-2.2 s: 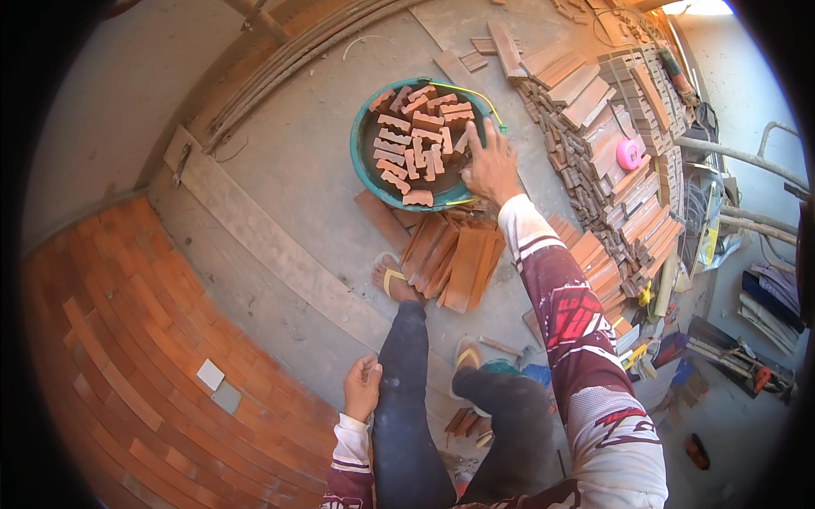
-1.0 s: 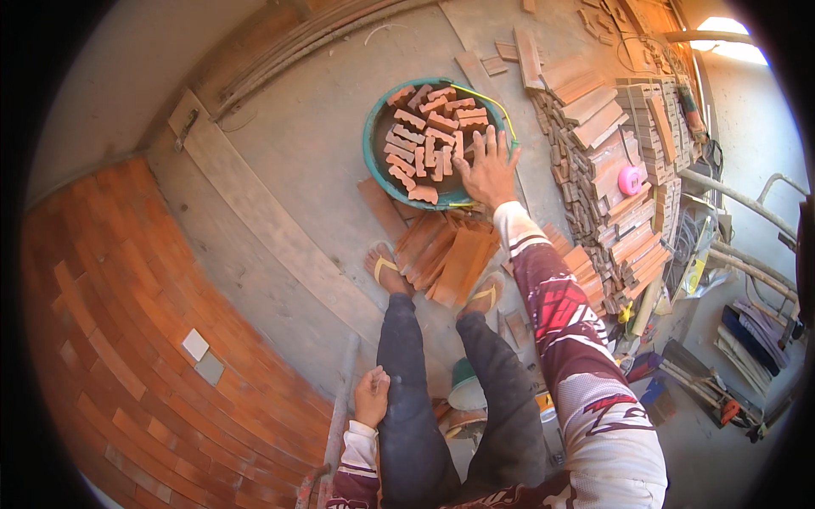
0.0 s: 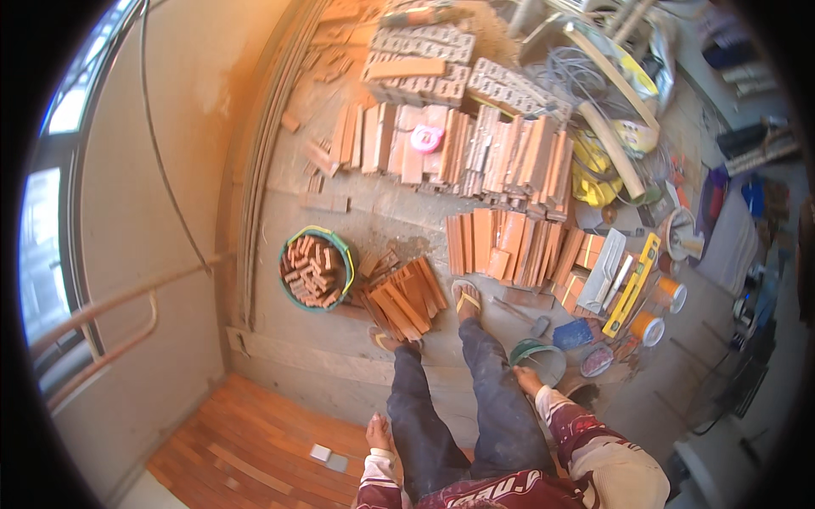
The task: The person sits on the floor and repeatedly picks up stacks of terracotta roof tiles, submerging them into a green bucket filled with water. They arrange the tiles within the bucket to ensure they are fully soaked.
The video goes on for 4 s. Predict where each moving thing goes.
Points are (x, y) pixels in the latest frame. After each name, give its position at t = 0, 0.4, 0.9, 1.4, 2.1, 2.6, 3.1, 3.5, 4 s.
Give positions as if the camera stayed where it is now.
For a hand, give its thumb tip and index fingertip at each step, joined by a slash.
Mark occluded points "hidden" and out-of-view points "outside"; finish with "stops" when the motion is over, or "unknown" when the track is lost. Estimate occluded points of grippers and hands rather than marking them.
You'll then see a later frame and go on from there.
left hand: (379, 416)/(385, 414) (393, 424)/(379, 412) (347, 408)/(341, 405) (372, 360)/(365, 349) (436, 272)/(427, 273) (513, 338)/(506, 337) (548, 411)/(542, 406) (561, 408)/(559, 397) (620, 414)/(618, 408)
right hand: (510, 364)/(511, 368) (495, 366)/(485, 372) (462, 421)/(458, 427) (496, 424)/(474, 416) (478, 453)/(467, 444) (466, 455)/(453, 449) outside/(520, 505) (511, 483)/(506, 480) (505, 485)/(492, 484)

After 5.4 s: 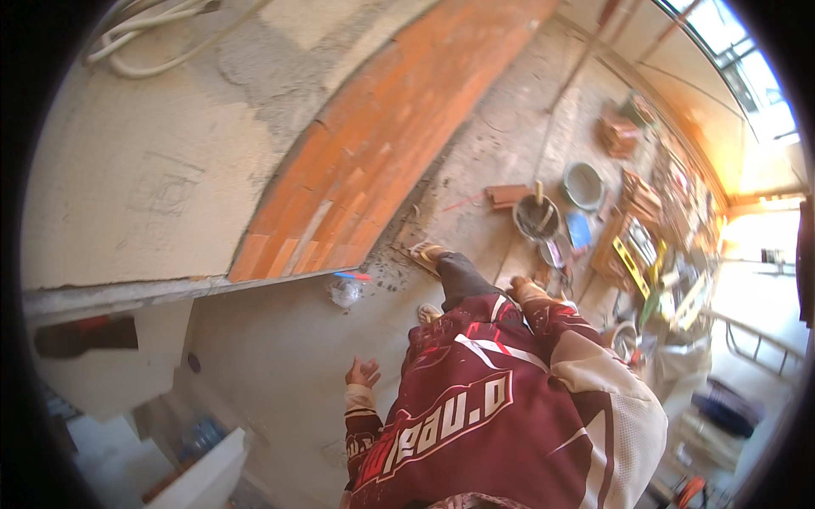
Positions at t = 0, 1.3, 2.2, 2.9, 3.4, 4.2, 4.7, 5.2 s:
trowel with wooden handle: (539, 197) (539, 197) (539, 197) (539, 197) (539, 197) (530, 229) stops
left hand: (352, 356)/(367, 363) (448, 310)/(443, 316) (446, 304)/(443, 309) (491, 360)/(483, 354) (470, 394)/(462, 394) (459, 303)/(455, 305) (524, 246)/(532, 234) (541, 195)/(542, 193)
right hand: (505, 291)/(513, 286) (535, 210)/(540, 218) (529, 227)/(528, 229) (544, 325)/(539, 326) (528, 309)/(526, 311) (519, 249)/(520, 250) (527, 260)/(532, 260) (524, 256)/(531, 250)

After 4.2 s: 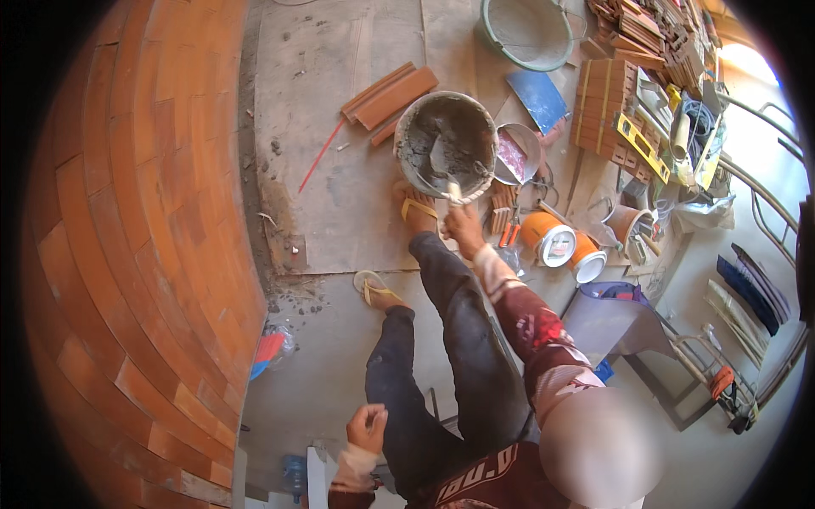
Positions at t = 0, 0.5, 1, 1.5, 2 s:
trowel with wooden handle: (450, 181) (467, 195) (457, 183) (460, 200) (469, 198)
left hand: (385, 410)/(383, 406) (451, 216)/(456, 190) (444, 95)/(446, 89) (410, 98)/(404, 84) (404, 100)/(403, 93)
right hand: (446, 208)/(448, 199) (465, 228)/(476, 213) (459, 216)/(466, 195) (454, 225)/(461, 208) (453, 218)/(460, 200)

